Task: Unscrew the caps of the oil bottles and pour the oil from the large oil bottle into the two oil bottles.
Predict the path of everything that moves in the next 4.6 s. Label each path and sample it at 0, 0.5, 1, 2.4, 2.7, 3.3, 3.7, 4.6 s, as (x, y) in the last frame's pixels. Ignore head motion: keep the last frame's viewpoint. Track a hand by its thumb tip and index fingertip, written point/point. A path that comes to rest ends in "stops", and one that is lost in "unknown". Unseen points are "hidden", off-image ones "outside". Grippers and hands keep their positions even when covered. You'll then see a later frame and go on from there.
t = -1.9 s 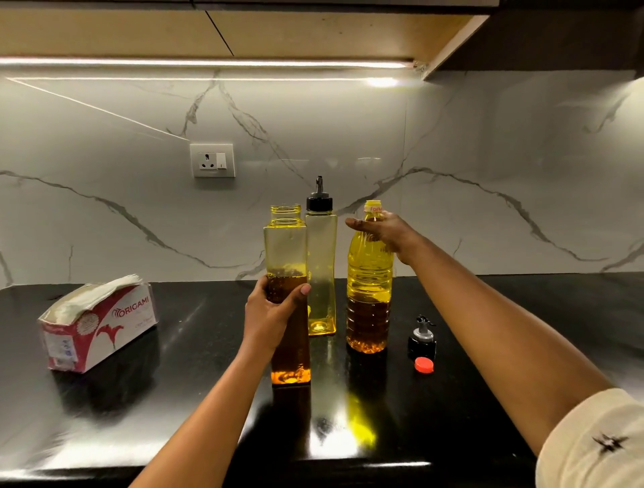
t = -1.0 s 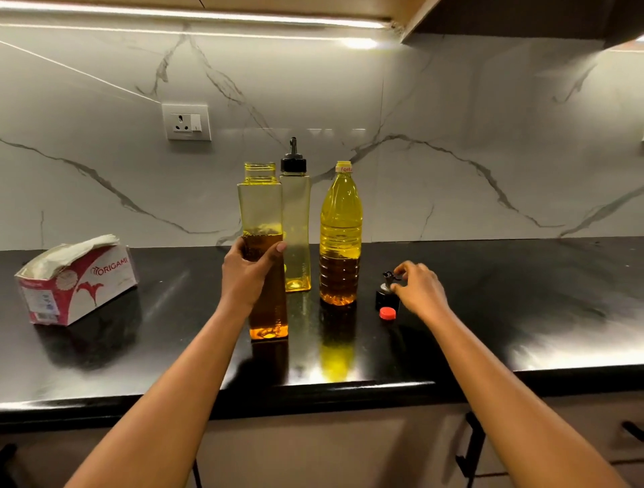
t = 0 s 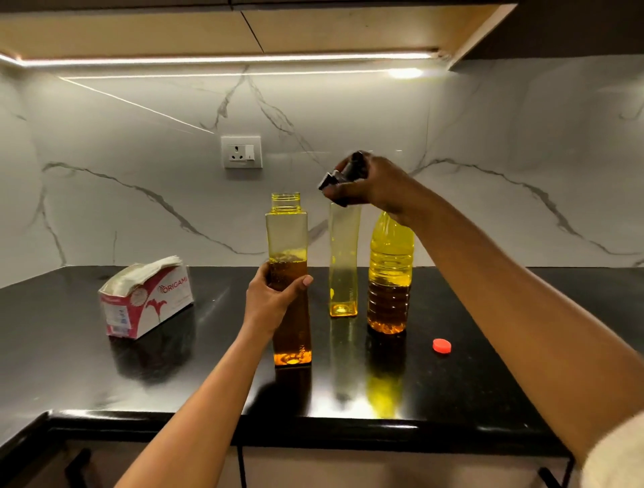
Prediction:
black pour spout cap: (346, 173) (271, 183) (269, 187) stops
left hand: (311, 280)/(292, 264) (290, 286)/(282, 268) (286, 296)/(282, 277) stops
right hand: (324, 193)/(336, 176) (278, 200)/(267, 178) (252, 194)/(281, 187) (273, 180)/(262, 155) (257, 195)/(274, 183) (260, 195)/(281, 192) (286, 200)/(274, 185) (282, 195)/(273, 184)

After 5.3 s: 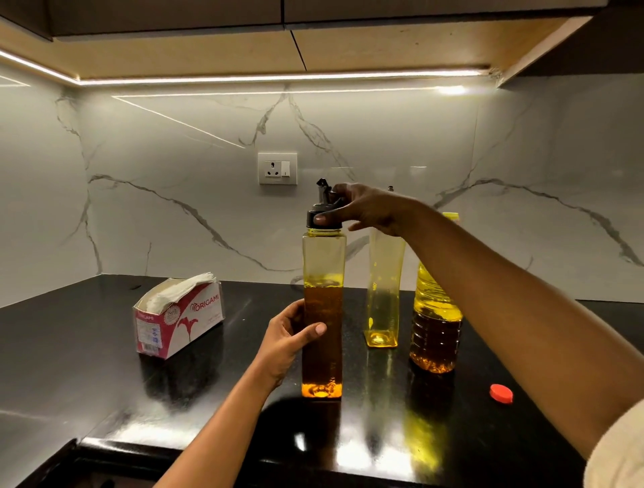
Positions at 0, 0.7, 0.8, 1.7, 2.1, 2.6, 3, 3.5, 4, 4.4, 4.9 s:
right hand: (315, 221)/(319, 204) (323, 195)/(323, 191) (327, 215)/(316, 204) (315, 193)/(326, 196) (311, 212)/(328, 207) (315, 224)/(308, 212) (310, 217)/(303, 214) (294, 218)/(307, 211) (300, 225)/(304, 215) (296, 219)/(308, 212) (309, 215)/(302, 209)

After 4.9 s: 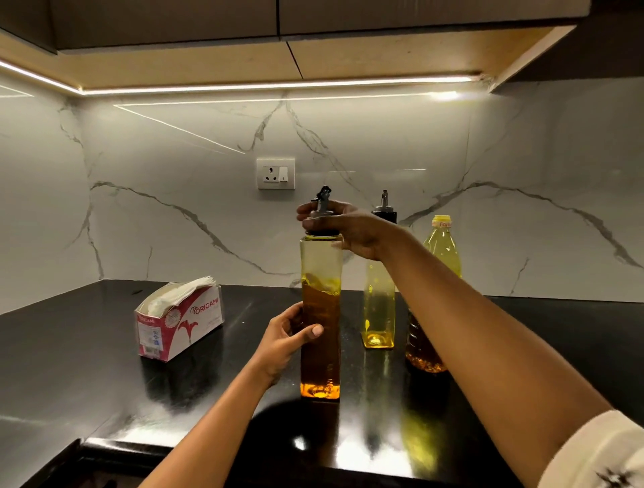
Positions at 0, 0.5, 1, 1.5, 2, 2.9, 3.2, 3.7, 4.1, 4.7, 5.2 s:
tall square yellow oil dispenser bottle: (321, 312) (324, 311) (308, 295) (302, 284) stops
tall square yellow oil dispenser bottle: (380, 285) (380, 285) (380, 285) (380, 285) (380, 285) (361, 326) (365, 329) (369, 318) (364, 314) (362, 305) (364, 311)
black pour spout cap: (384, 211) (384, 211) (384, 211) (384, 211) (384, 211) (384, 211) (357, 220) (364, 215) (361, 215) (355, 215) (361, 220)
left hand: (327, 328)/(321, 306) (332, 335)/(320, 306) (303, 332)/(299, 298) (298, 325)/(289, 293) (370, 303)/(358, 283) (349, 346)/(338, 322) (357, 360)/(343, 327) (363, 357)/(358, 325) (364, 356)/(358, 323) (370, 351)/(349, 319) (359, 357)/(356, 325)
right hand: (305, 220)/(298, 214) (325, 297)/(334, 263) (308, 352)/(318, 317) (311, 335)/(325, 303) (372, 330)/(401, 310) (375, 296)/(372, 298) (336, 222)/(354, 210) (331, 226)/(344, 216) (336, 224)/(338, 220) (329, 220)/(354, 208) (343, 235)/(335, 222)

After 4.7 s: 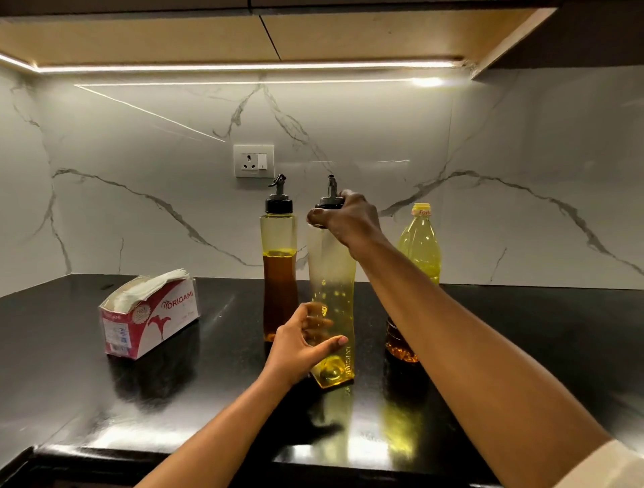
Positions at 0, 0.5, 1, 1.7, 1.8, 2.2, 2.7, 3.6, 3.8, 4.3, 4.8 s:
left hand: (347, 343)/(327, 310) (337, 349)/(334, 317) (344, 349)/(335, 317) (343, 352)/(334, 318) (342, 354)/(333, 319) stops
right hand: (305, 208)/(332, 196) (318, 223)/(310, 210) (309, 174)/(341, 200) (318, 213)/(336, 206) (334, 215)/(315, 182) (317, 213)/(335, 203) (317, 216)/(328, 198) (308, 210)/(337, 208) (336, 213)/(326, 206) (310, 214)/(337, 207) (308, 215)/(333, 208)

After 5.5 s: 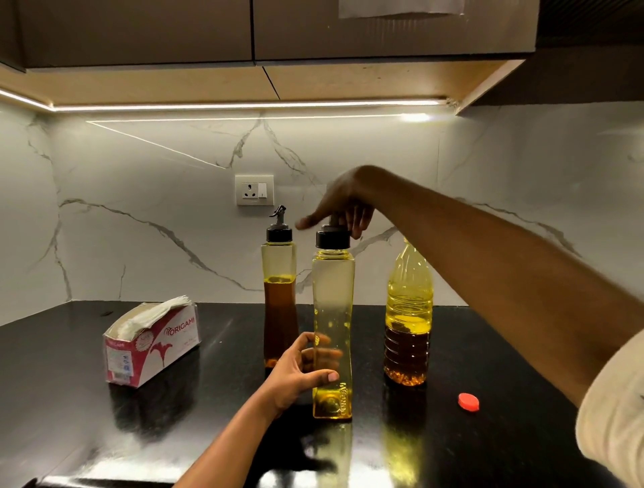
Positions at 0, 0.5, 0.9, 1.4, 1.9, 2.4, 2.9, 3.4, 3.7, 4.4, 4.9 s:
tall square yellow oil dispenser bottle: (333, 330) (333, 329) (333, 330) (349, 319) (352, 316) (351, 315) (340, 319) (332, 323) stops
black pour spout cap: (333, 234) (334, 234) (345, 212) (459, 304) (461, 362) (457, 377) stops
large ribbed plastic oil bottle: (409, 312) (409, 312) (409, 312) (409, 312) (409, 312) (409, 312) (407, 311) (395, 314) (398, 285) (411, 236) (407, 217)
left hand: (341, 379)/(327, 345) (340, 380)/(327, 345) (341, 381)/(328, 346) (360, 368)/(345, 338) (361, 364)/(347, 335) (361, 365)/(347, 334) (350, 370)/(338, 337) (340, 376)/(327, 341) (334, 366)/(324, 337) (330, 356)/(325, 334) (331, 357)/(326, 334)
right hand: (299, 225)/(337, 227) (307, 237)/(333, 234) (341, 222)/(328, 203) (452, 314)/(445, 292) (456, 378)/(452, 350) (446, 310)/(453, 298) (389, 249)/(395, 248) (368, 243)/(371, 254) (354, 228)/(365, 238) (342, 230)/(350, 228) (345, 230)/(348, 222)

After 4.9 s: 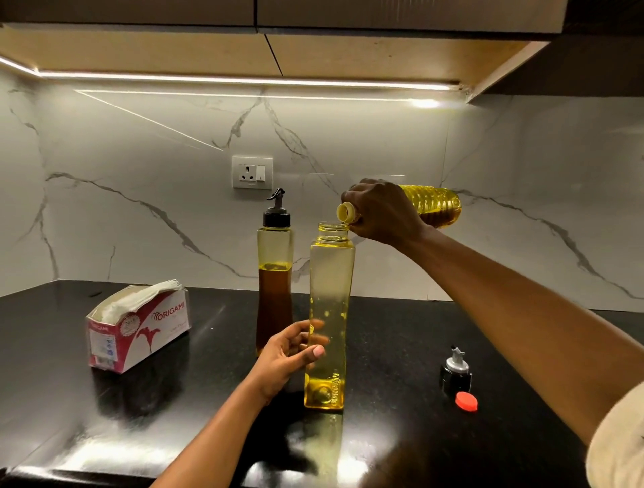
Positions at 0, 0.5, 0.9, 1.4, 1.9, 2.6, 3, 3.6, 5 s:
large ribbed plastic oil bottle: (415, 206) (413, 197) (413, 196) (415, 195) (414, 190) (414, 183) (414, 180) (412, 172) (406, 170)
right hand: (347, 217)/(351, 209) (340, 216)/(345, 206) stops

